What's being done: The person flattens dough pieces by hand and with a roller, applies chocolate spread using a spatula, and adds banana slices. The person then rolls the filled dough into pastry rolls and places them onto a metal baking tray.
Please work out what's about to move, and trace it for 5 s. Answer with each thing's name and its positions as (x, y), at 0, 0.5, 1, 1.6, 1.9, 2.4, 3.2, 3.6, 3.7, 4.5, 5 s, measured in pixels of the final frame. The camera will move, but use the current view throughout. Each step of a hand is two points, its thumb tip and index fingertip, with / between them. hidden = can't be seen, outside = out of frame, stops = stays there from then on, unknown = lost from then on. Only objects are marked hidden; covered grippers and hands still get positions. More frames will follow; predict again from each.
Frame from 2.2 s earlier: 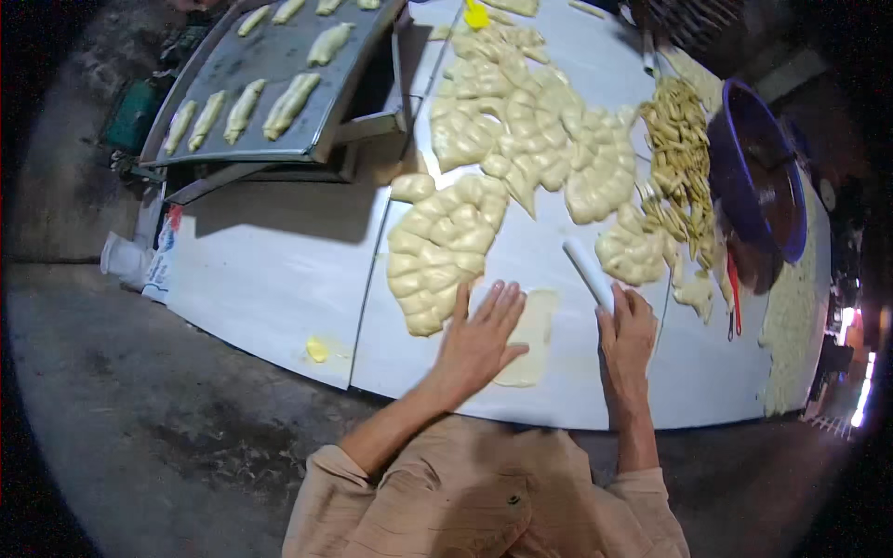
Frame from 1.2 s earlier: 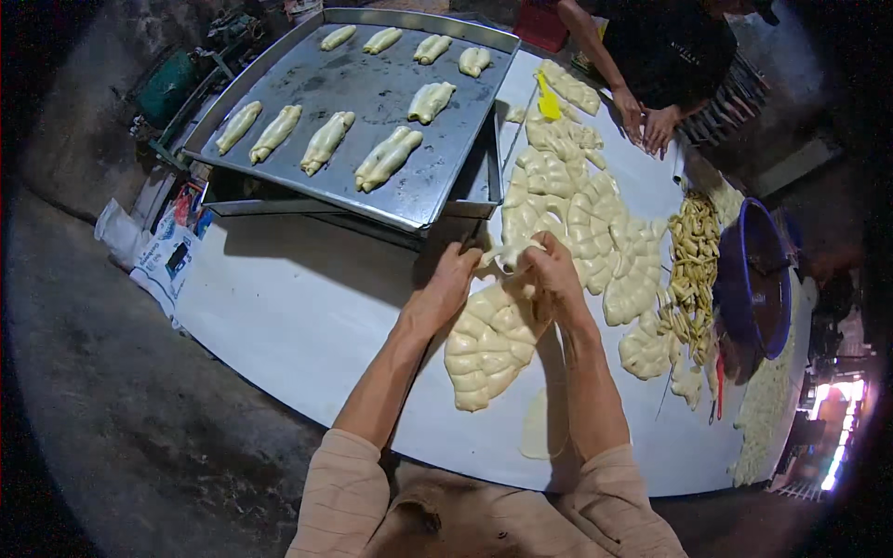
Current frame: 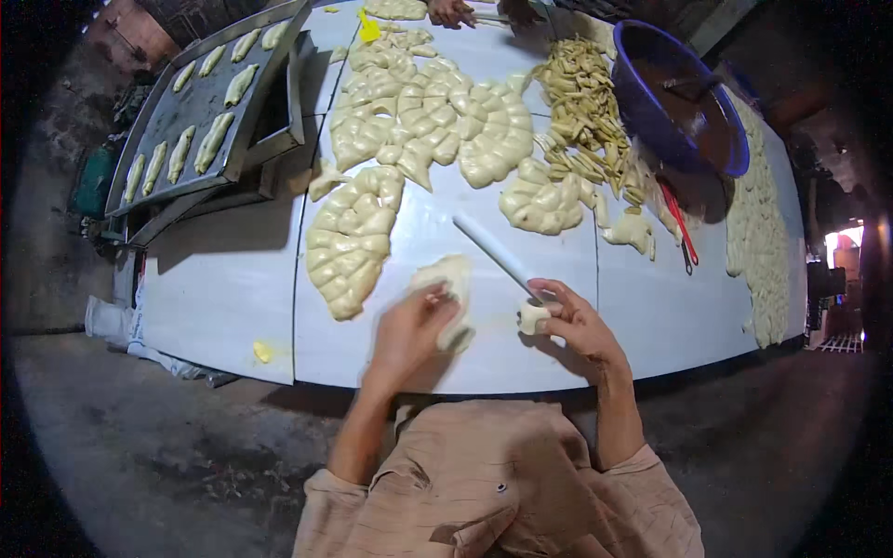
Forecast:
white rolling pin: (502, 259) (502, 259) (502, 259) (527, 241) (537, 326) (537, 263) (535, 351) (531, 318) (535, 300) (592, 246) (605, 254)
left hand: (455, 304)/(440, 284) (517, 315)/(507, 306) (533, 369)/(518, 322) (531, 367)/(515, 317) (518, 351)/(497, 306) (512, 215)/(490, 174) (524, 363)/(510, 318) (513, 318)/(496, 277) (511, 283)/(495, 244) (540, 300)/(522, 252) (536, 379)/(514, 326)
right hand: (538, 320)/(529, 289) (534, 319)/(539, 312) (518, 380)/(520, 318) (551, 274)/(558, 245) (568, 333)/(567, 299) (551, 226)/(567, 184) (548, 363)/(549, 330) (548, 320)/(551, 281) (550, 286)/(558, 249) (570, 291)/(579, 251) (532, 377)/(533, 324)

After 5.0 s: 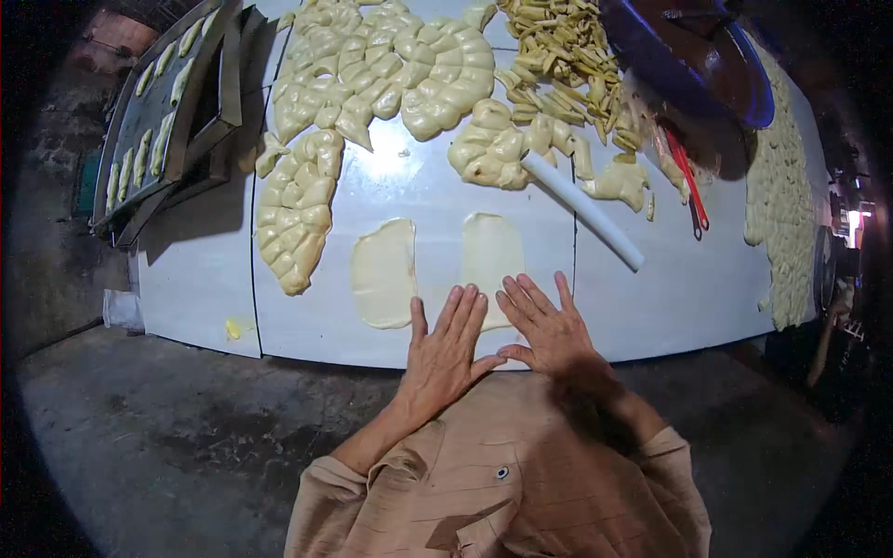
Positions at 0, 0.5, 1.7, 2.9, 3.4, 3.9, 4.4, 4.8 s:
red spatula: (687, 174) (695, 169) (670, 68) (566, 264) (533, 291) (539, 284) (542, 315) (629, 247)
left hand: (504, 352)/(480, 292) (405, 274)/(372, 220) (359, 312)/(311, 301) (360, 304)/(313, 287) (366, 301)/(318, 284) (366, 303)/(325, 282) (376, 314)/(338, 287) (374, 315)/(334, 288)
right hand: (501, 349)/(504, 289) (678, 201)/(689, 182) (675, 74)/(673, 69) (588, 269)/(582, 253) (554, 298)/(552, 284) (556, 293)/(558, 279) (562, 323)/(565, 312) (637, 253)/(634, 245)

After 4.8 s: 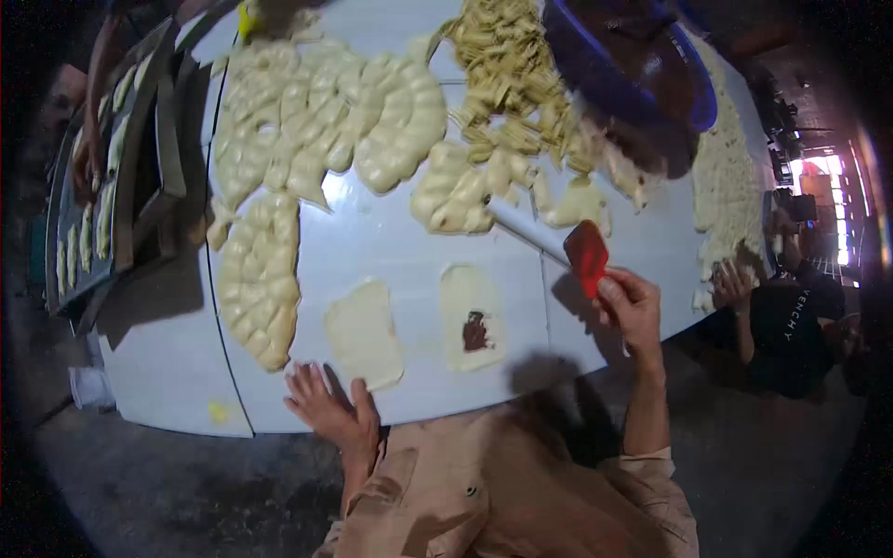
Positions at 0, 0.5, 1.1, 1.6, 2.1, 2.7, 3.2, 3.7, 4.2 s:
red spatula: (593, 275) (641, 92) (640, 95) (566, 188) (416, 356) (420, 350) (413, 333) (438, 332) (629, 144)
left hand: (354, 377)/(311, 360) (322, 379)/(278, 393) (330, 376)/(277, 393) (339, 368)/(289, 375) (432, 368)/(382, 336) (420, 381)/(373, 348) (430, 380)/(388, 344) (420, 380)/(374, 348) (402, 391)/(362, 366)
right hand: (599, 277)/(594, 267) (642, 95)/(644, 90) (637, 93)/(635, 101) (573, 188)/(558, 180) (431, 353)/(428, 336) (441, 345)/(438, 331) (434, 331)/(428, 318) (453, 328)/(448, 315) (638, 167)/(638, 150)

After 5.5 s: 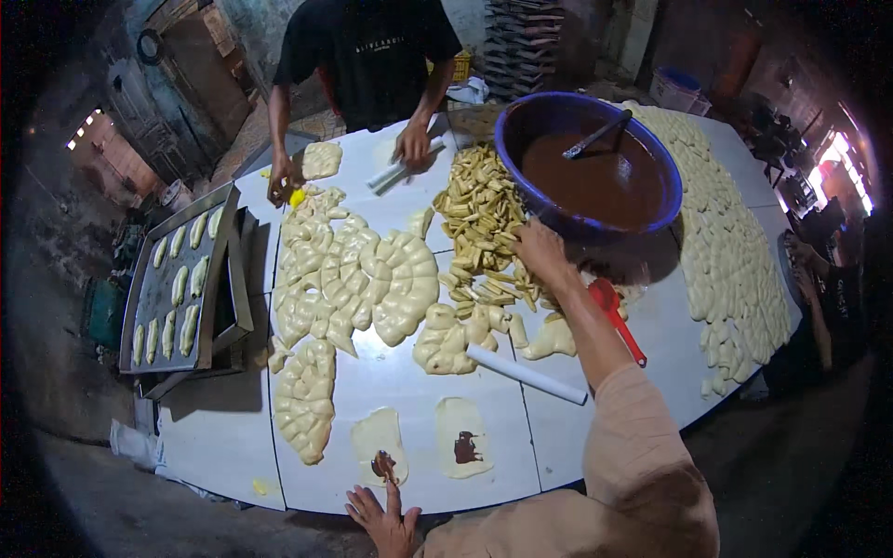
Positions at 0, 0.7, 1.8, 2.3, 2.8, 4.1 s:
banana slice: hidden (524, 346) (471, 452) hidden hidden hidden
left hand: (416, 506)/(384, 482) (417, 506)/(391, 482) (456, 474)/(459, 465) (444, 451)/(447, 437) (459, 449)/(455, 439) (448, 438)/(447, 423)
right hand: (509, 240)/(515, 232) (519, 357)/(522, 345) (487, 469)/(484, 456) (497, 438)/(491, 431) (483, 444)/(486, 437) (483, 428)/(488, 417)

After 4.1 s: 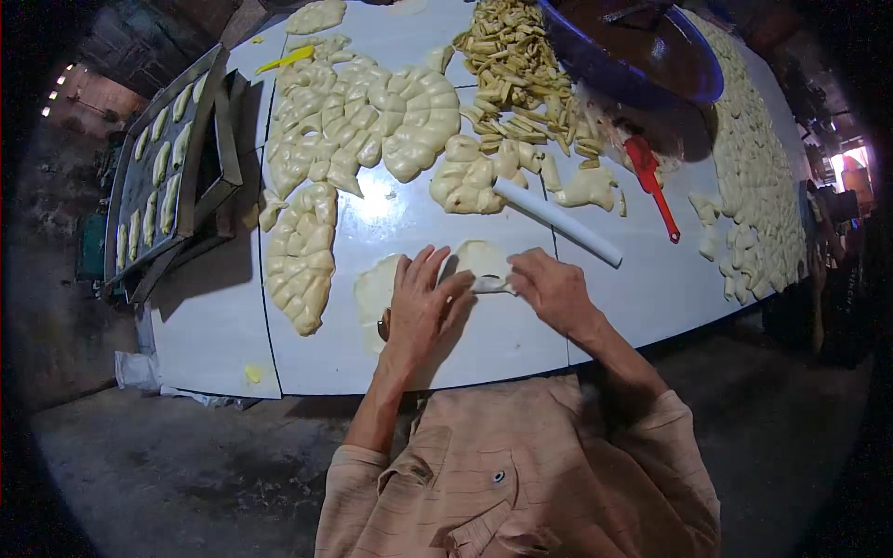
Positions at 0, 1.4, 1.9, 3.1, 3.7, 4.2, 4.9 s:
small dough piece: (486, 271) (478, 258) (477, 247) (514, 304) stops
banana slice: hidden hidden hidden hidden hidden (511, 130) (421, 303)
left hand: (467, 293)/(466, 275) (458, 280)/(462, 259) (458, 265)/(462, 243) (483, 319)/(488, 288) (416, 360)/(404, 343) (387, 372)/(375, 360) (385, 360)/(381, 347)
right hand: (508, 281)/(513, 269) (503, 275)/(496, 253) (504, 260)/(491, 239) (542, 246)/(540, 232) (545, 142)/(557, 142) (517, 136)/(523, 123) (420, 309)/(435, 295)

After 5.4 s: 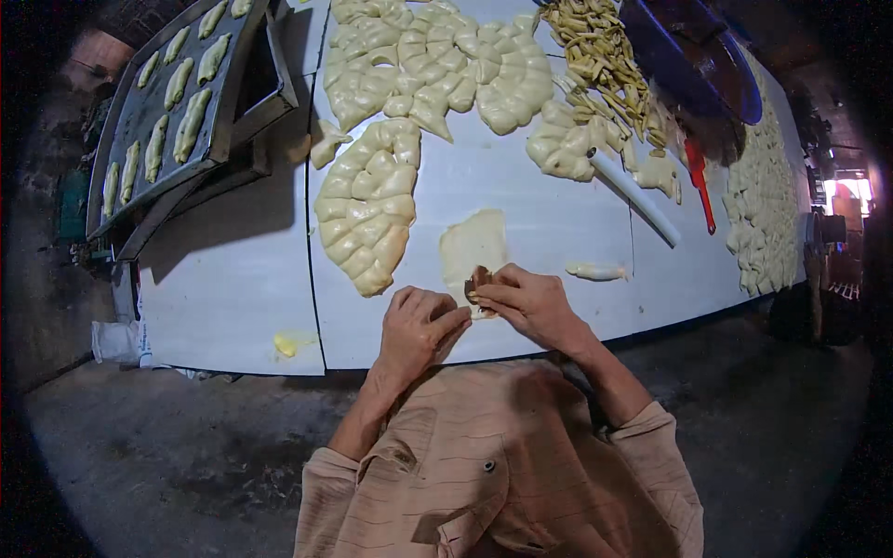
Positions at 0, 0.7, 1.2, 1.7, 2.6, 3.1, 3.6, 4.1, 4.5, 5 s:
flat dough sheet: (473, 262) (480, 263) (478, 260) (478, 259) (476, 244) (478, 241) (478, 230) (473, 216) (478, 214) (592, 235)
left hand: (464, 320)/(464, 310) (452, 291)/(449, 281) (472, 293)/(472, 275) (465, 302)/(467, 281) (451, 267)/(460, 245) (463, 267)/(466, 244) (456, 255)/(460, 231) (454, 230)/(450, 205) (454, 226)/(454, 207) (543, 245)/(556, 231)
right hand: (486, 305)/(481, 288) (513, 281)/(515, 275) (500, 284)/(497, 269) (503, 294)/(494, 272) (501, 270)/(493, 248) (498, 263)/(493, 239) (501, 252)/(495, 225) (496, 224)/(489, 196) (496, 218)/(492, 202) (610, 244)/(604, 233)

